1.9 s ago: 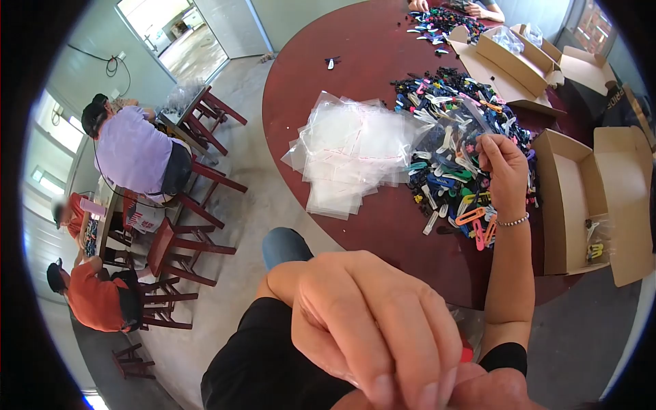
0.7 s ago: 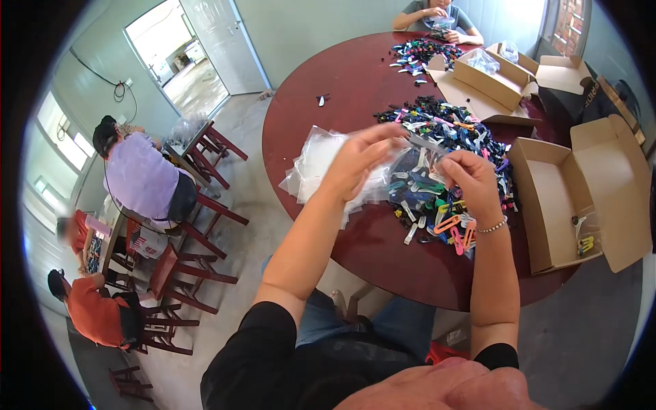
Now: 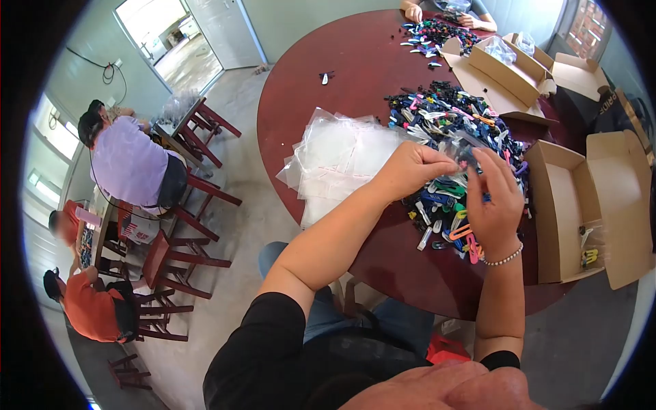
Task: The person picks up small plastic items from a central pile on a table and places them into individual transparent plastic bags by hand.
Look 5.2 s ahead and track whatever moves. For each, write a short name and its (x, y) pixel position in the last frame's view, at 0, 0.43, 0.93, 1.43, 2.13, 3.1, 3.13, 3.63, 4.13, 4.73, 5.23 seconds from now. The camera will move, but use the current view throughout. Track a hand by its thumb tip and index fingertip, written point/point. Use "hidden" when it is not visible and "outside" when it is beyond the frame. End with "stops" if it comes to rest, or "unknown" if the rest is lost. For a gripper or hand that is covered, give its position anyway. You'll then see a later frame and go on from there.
clear plastic bag: (463, 154) (467, 156) (472, 165) (471, 172) (464, 182) (460, 168) (459, 166) (457, 170) (464, 170) (451, 161) (452, 145)
left hand: (451, 170)/(456, 168) (452, 178)/(456, 174) (441, 169)/(456, 163) (443, 176)/(461, 163) (443, 201)/(466, 164) (441, 191)/(443, 174) (443, 189)/(444, 172) (450, 191)/(450, 175) (450, 194)/(451, 179) (449, 191)/(454, 177) (448, 175)/(452, 165)
right hand: (480, 168)/(482, 152) (468, 168)/(471, 168) (462, 178)/(463, 169) (453, 186)/(451, 174) (440, 205)/(439, 191) (499, 179)/(504, 168) (512, 180)/(515, 169) (515, 240)/(525, 222) (523, 219)/(526, 214) (458, 159)/(455, 147) (492, 171)/(491, 163)

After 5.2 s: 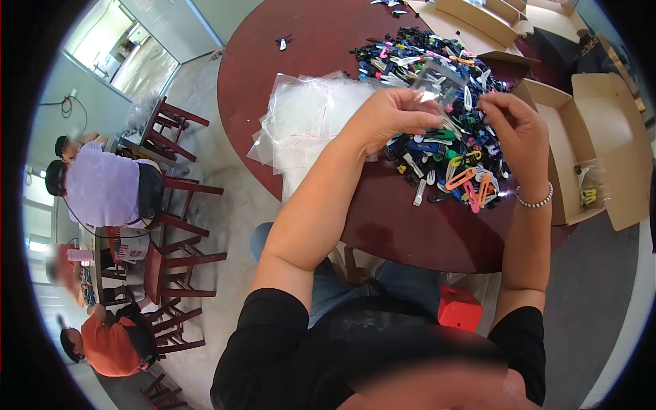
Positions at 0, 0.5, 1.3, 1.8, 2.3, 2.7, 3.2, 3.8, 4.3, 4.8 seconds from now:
clear plastic bag: (436, 87) (428, 83) (427, 78) (430, 81) (437, 96) (438, 97) (435, 98) (484, 101) (590, 183) (590, 187)
green hair clips: (441, 137) (441, 137) (441, 137) (441, 140) (484, 110) (451, 99) (435, 104) (486, 110) (591, 192) (587, 195)
left hand: (436, 120)/(438, 109) (427, 105)/(429, 100) (427, 102)/(429, 99) (433, 107)/(432, 103) (437, 121)/(438, 112) (441, 129)/(445, 115) (439, 127)/(443, 113) (442, 125)/(448, 113) stops
right hand: (485, 111)/(482, 103) (482, 159)/(482, 151) (452, 163)/(457, 151) (447, 150)/(452, 138) (498, 120)/(501, 105) (467, 94)/(462, 71) (456, 71)/(460, 61) (503, 97)/(501, 98) (600, 179)/(603, 183) (610, 185)/(614, 184)

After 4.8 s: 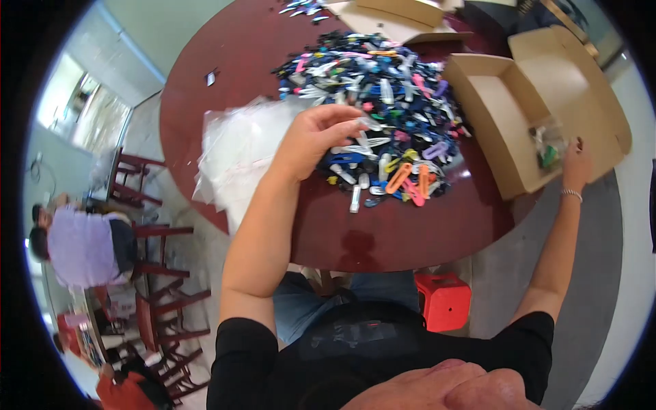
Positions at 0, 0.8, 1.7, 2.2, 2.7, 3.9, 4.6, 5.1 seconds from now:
clear plastic bag: hidden hidden (349, 103) (352, 105) (364, 97) (343, 104) (347, 110) (353, 113)
left hand: (354, 123)/(361, 116) (279, 97)/(278, 113) (343, 120)/(334, 104) (329, 107)/(338, 113) (266, 109)/(253, 99) (338, 126)/(336, 125) (338, 124)/(338, 123) (342, 135)/(342, 131)
right hand: (571, 140)/(576, 137) (274, 156)/(269, 148) (382, 94)/(385, 83) (383, 86)/(385, 86) (395, 81)/(394, 82) (347, 121)/(347, 111) (363, 108)/(365, 105) (362, 110)/(361, 102)

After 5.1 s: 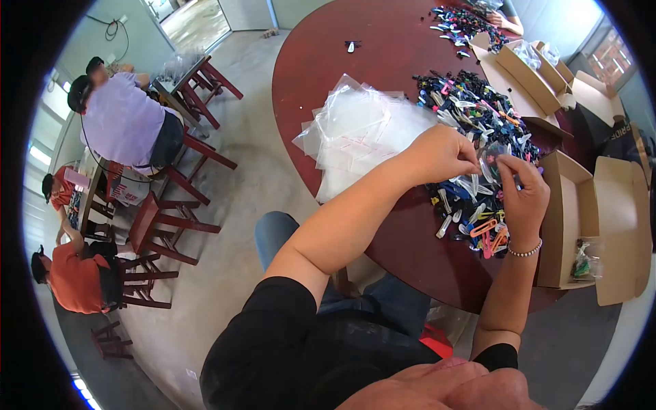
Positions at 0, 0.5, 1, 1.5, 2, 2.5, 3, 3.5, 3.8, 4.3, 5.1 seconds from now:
clear plastic bag: (492, 162) (483, 157) (483, 160) (464, 168) (464, 172) (466, 164) (469, 162) (472, 160) (474, 159) (479, 170) (480, 171)
left hand: (472, 172)/(472, 169) (471, 164)/(472, 160) (467, 156)/(472, 151) (461, 177)/(484, 153) (465, 186)/(483, 164) (471, 183)/(485, 164) (466, 180)/(478, 165) (464, 173)/(476, 162) (468, 173)/(475, 153) (471, 176)/(477, 159) (471, 179)/(477, 160)
right hand: (503, 164)/(505, 158) (498, 173)/(492, 157) (499, 174)/(491, 159) (479, 191)/(471, 171) (473, 190)/(467, 177) (482, 187)/(474, 172) (474, 183)/(466, 168) (472, 183)/(465, 167) (521, 180)/(516, 167) (506, 251)/(512, 246) (492, 230)/(497, 227)

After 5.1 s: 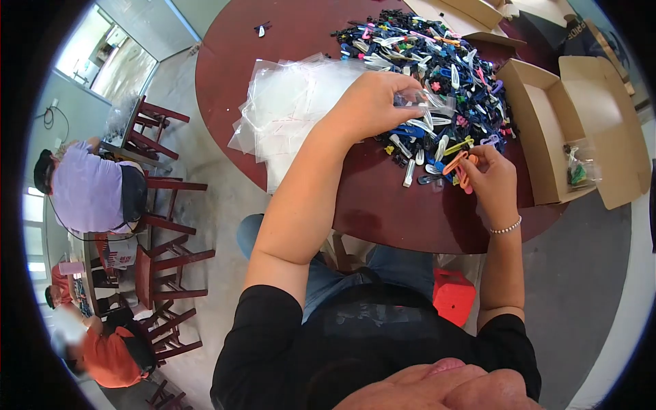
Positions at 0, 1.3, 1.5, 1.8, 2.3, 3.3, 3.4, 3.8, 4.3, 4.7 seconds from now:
clear plastic bag: (425, 102) (427, 111) (426, 110) (448, 100) (438, 90) (440, 97) (432, 88) (446, 109) (444, 112) (450, 109)
orange hair clips: (460, 163) (444, 108) (438, 111) (442, 100) (437, 91) (423, 98) (410, 91) (434, 106) (435, 109) (440, 117)
left hand: (418, 114)/(418, 91) (425, 127)/(431, 101) (427, 126)/(433, 103) (427, 106)/(432, 93) (426, 94)/(430, 84) (429, 135)/(442, 116) (431, 130)/(435, 115) (430, 132)/(439, 115) (432, 126)/(430, 117) (432, 126)/(426, 116)
right hand: (464, 161)/(468, 156) (460, 111)/(459, 94) (457, 107)/(452, 90) (481, 101)/(475, 87) (456, 98)/(457, 85) (471, 83)/(465, 77) (479, 81)/(471, 74) (459, 88)/(453, 79) (462, 107)/(457, 97) (469, 111)/(465, 106)

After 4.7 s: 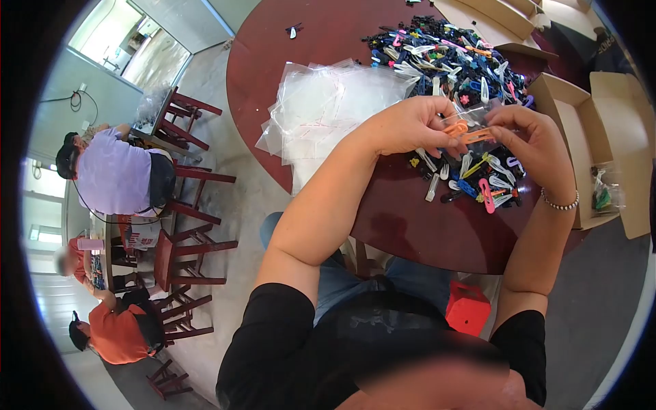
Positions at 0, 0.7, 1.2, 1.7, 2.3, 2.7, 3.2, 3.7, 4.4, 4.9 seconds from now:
clear plastic bag: (477, 125) (462, 107) (414, 59) (428, 54) (431, 59) (435, 58) (450, 67) (468, 115) (451, 79) (428, 62)
orange hair clips: (466, 132) (457, 136) (419, 81) (426, 85) (426, 89) (427, 89) (432, 92) (458, 127) (444, 100) (425, 90)
small yellow flower clip: (415, 162) (415, 162) (415, 162) (415, 162) (415, 162) (411, 174) (458, 121) (455, 103) (451, 84) (430, 66)
left hand: (457, 142)/(452, 131) (457, 152)/(474, 134) (426, 78)/(439, 70) (428, 80)/(438, 74) (432, 85)/(442, 82) (434, 86)/(442, 82) (441, 101)/(449, 90) (459, 137)/(468, 122) (441, 97)/(446, 93) (422, 77)/(431, 73)
right hand: (496, 128)/(492, 123) (474, 120)/(475, 117) (458, 143)/(455, 133) (423, 180)/(407, 160) (420, 187)/(401, 163) (415, 185)/(401, 169) (458, 138)/(453, 110) (482, 112)/(476, 96) (452, 154)/(450, 142) (420, 172)/(412, 166)

